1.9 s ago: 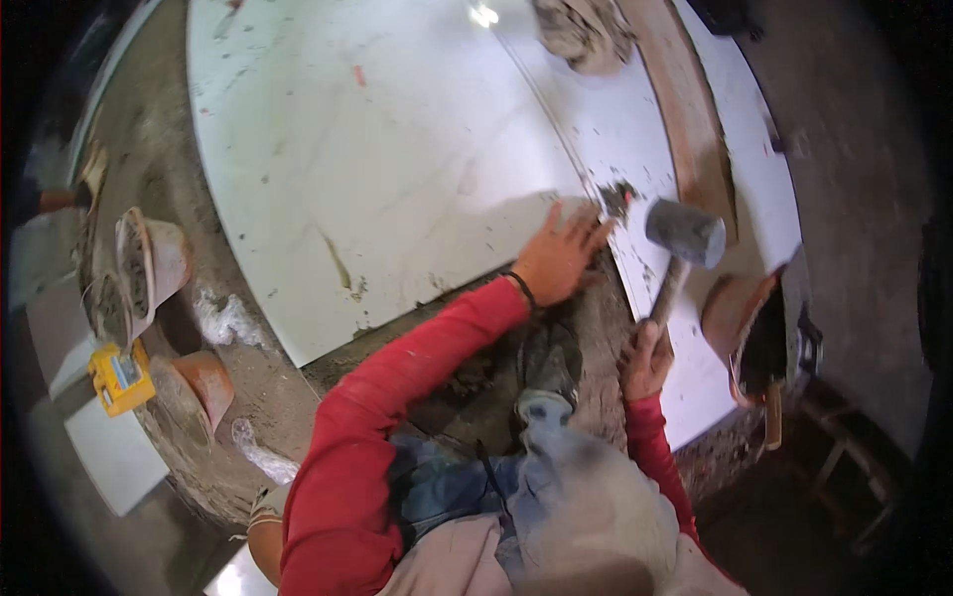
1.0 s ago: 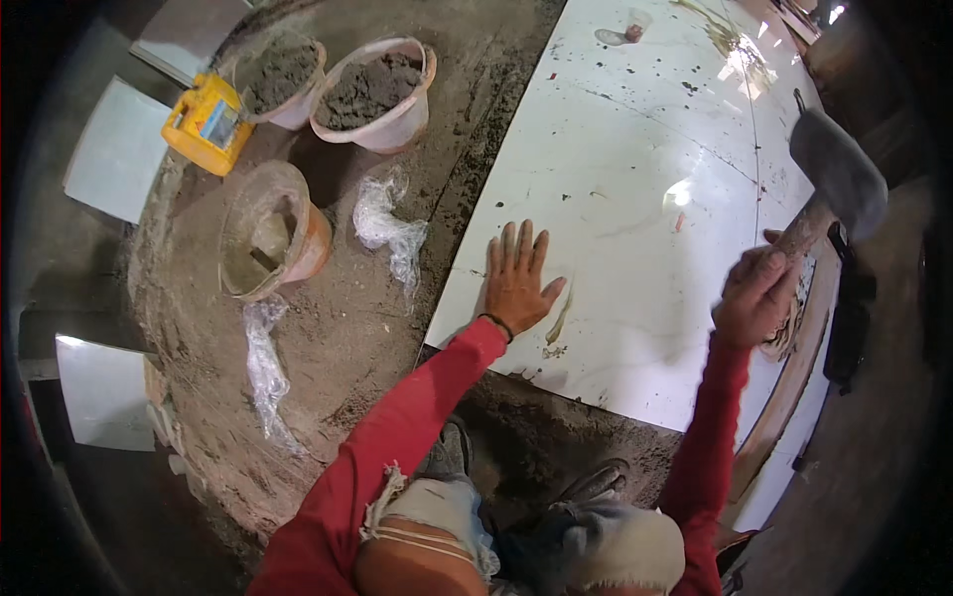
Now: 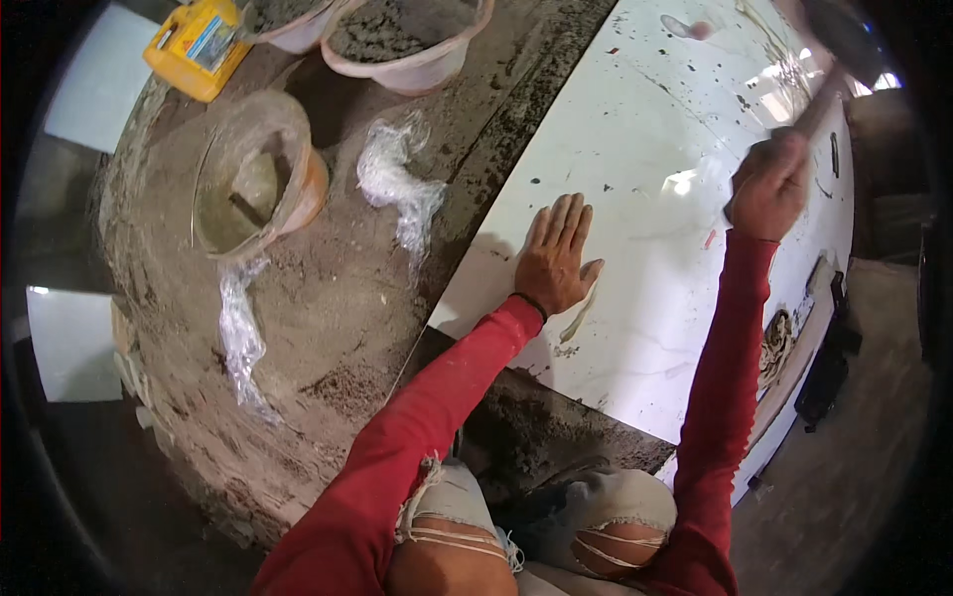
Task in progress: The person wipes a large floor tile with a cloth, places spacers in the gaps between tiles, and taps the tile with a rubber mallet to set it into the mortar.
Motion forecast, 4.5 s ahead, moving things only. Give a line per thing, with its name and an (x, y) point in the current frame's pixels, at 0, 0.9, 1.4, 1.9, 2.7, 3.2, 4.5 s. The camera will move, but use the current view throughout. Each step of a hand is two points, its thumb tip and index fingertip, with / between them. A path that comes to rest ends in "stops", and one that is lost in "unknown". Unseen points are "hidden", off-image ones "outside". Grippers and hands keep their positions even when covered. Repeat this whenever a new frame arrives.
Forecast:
rubber mallet with wooden handle: (829, 77) (838, 122) (721, 152) (701, 240) (672, 292) (682, 279) (720, 277)
left hand: (598, 263)/(584, 208) (625, 231)/(609, 168) (631, 160)/(618, 109) (650, 114)/(655, 82) (642, 135)/(644, 109) (633, 139)/(639, 112) (621, 121)/(629, 96)
right hand: (774, 149)/(755, 146) (774, 188)/(760, 185) (706, 210)/(709, 214) (697, 250)/(696, 254) (709, 301)/(717, 300) (706, 290)/(706, 285) (728, 286)/(731, 291)

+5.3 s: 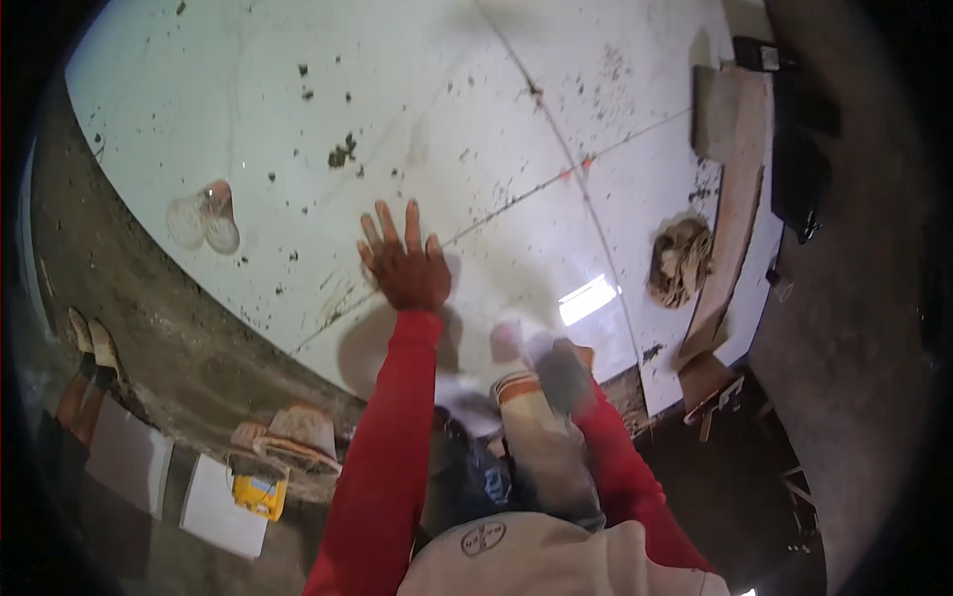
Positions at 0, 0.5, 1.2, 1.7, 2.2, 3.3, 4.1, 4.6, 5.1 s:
rubber mallet with wooden handle: (564, 374) (559, 364) (644, 401) (690, 430) (632, 398) (626, 391) (645, 389) (593, 443) (492, 447)
left hand: (430, 238)/(410, 203) (422, 242)/(406, 211) (415, 237)/(398, 210) (389, 215)/(370, 196) (472, 388)/(464, 373) (480, 427)/(484, 409) (484, 422)/(482, 414) (473, 447)/(458, 443) (439, 466)/(425, 458)
right hand: (541, 384)/(544, 382) (545, 353)/(545, 348) (598, 393)/(602, 366) (693, 467)/(718, 436) (649, 412)/(649, 401) (630, 399)/(634, 398) (657, 401)/(660, 394) (647, 462)/(620, 448) (496, 449)/(490, 445)

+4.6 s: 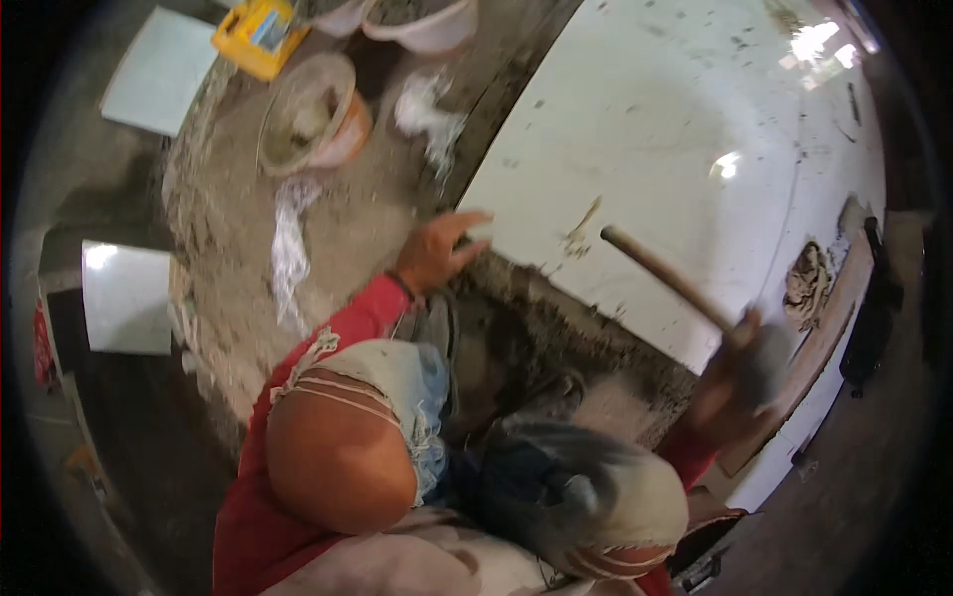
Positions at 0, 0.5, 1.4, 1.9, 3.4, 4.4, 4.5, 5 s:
rubber mallet with wooden handle: (725, 325) (483, 287) (406, 340) (375, 352) outside (467, 109) (438, 92) (629, 42)
left hand: (484, 245)/(484, 217) (424, 198)/(425, 178) (381, 170)/(379, 153) (295, 223)/(294, 203) (505, 162)/(503, 155) (468, 236)/(466, 237) (469, 234)/(467, 236) (503, 176)/(502, 161)
right hand: (786, 399)/(780, 324) (482, 296)/(484, 285) (409, 332)/(410, 329) (384, 344)/(383, 336) outside (496, 83)/(458, 97) (460, 69)/(432, 80) (664, 85)/(663, 92)

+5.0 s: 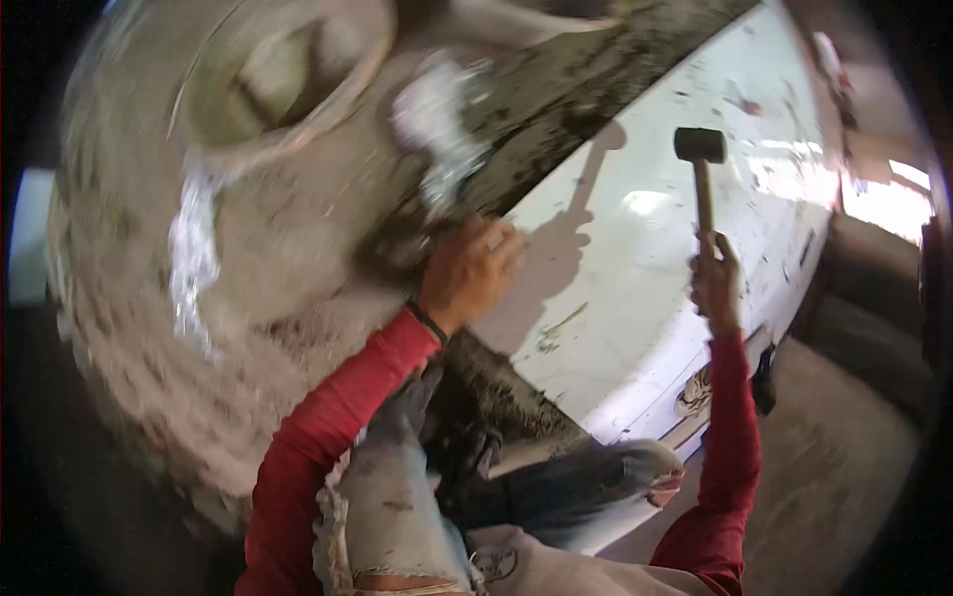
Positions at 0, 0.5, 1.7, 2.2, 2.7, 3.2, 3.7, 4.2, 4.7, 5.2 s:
rubber mallet with wooden handle: (701, 173) (824, 218) (710, 266) (706, 275) (652, 454) (601, 554) (520, 494) (514, 482) (548, 492) (611, 441)
left hand: (515, 253)/(517, 231) (658, 226)/(667, 169) (647, 217)/(666, 165) (652, 197)/(668, 149) (572, 326)/(616, 288) (560, 333)/(606, 293) (532, 380)/(593, 351) (522, 376)/(584, 346) (535, 378)/(593, 349) (550, 304)/(588, 271)
right hand: (706, 239)/(697, 235) (758, 228)/(750, 234) (675, 302)/(675, 310) (674, 306)/(669, 314) (647, 446)/(656, 437) (594, 583)/(604, 567) (510, 518)/(513, 509) (510, 516)/(506, 507) (548, 528)/(551, 510) (609, 443)/(609, 431)

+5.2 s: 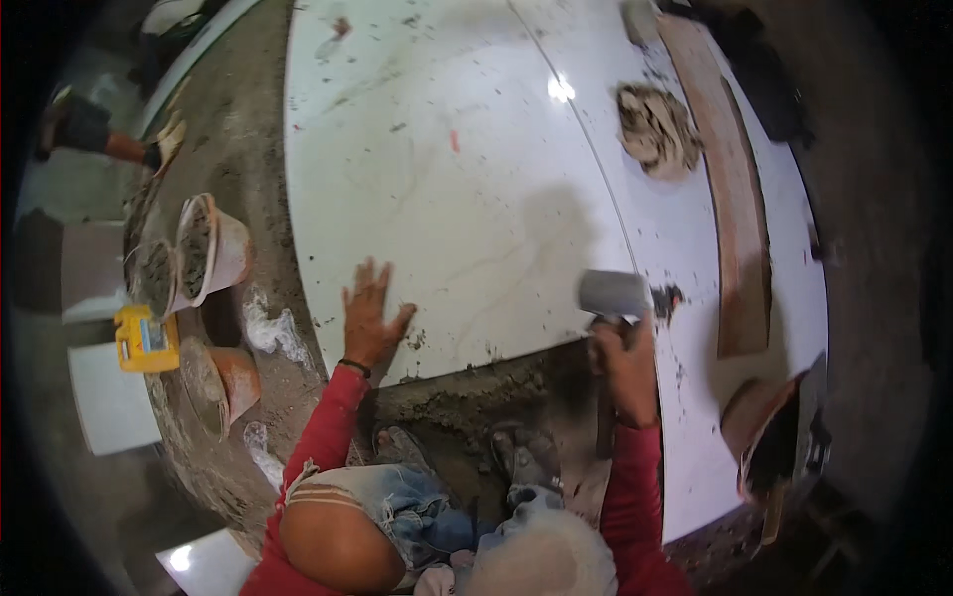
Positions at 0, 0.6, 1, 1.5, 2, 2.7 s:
rubber mallet with wooden handle: (612, 316) (568, 376) (716, 332) (714, 326) (567, 224) (233, 159)
left hand: (415, 313)/(396, 268) (375, 310)/(345, 281) (438, 314)/(422, 266) (433, 312)/(420, 266) (384, 253)/(353, 225) unknown
right hand: (601, 324)/(605, 307) (553, 383)/(567, 371) (710, 334)/(719, 332) (710, 340)/(728, 335) (594, 258)/(597, 233) (238, 130)/(235, 140)

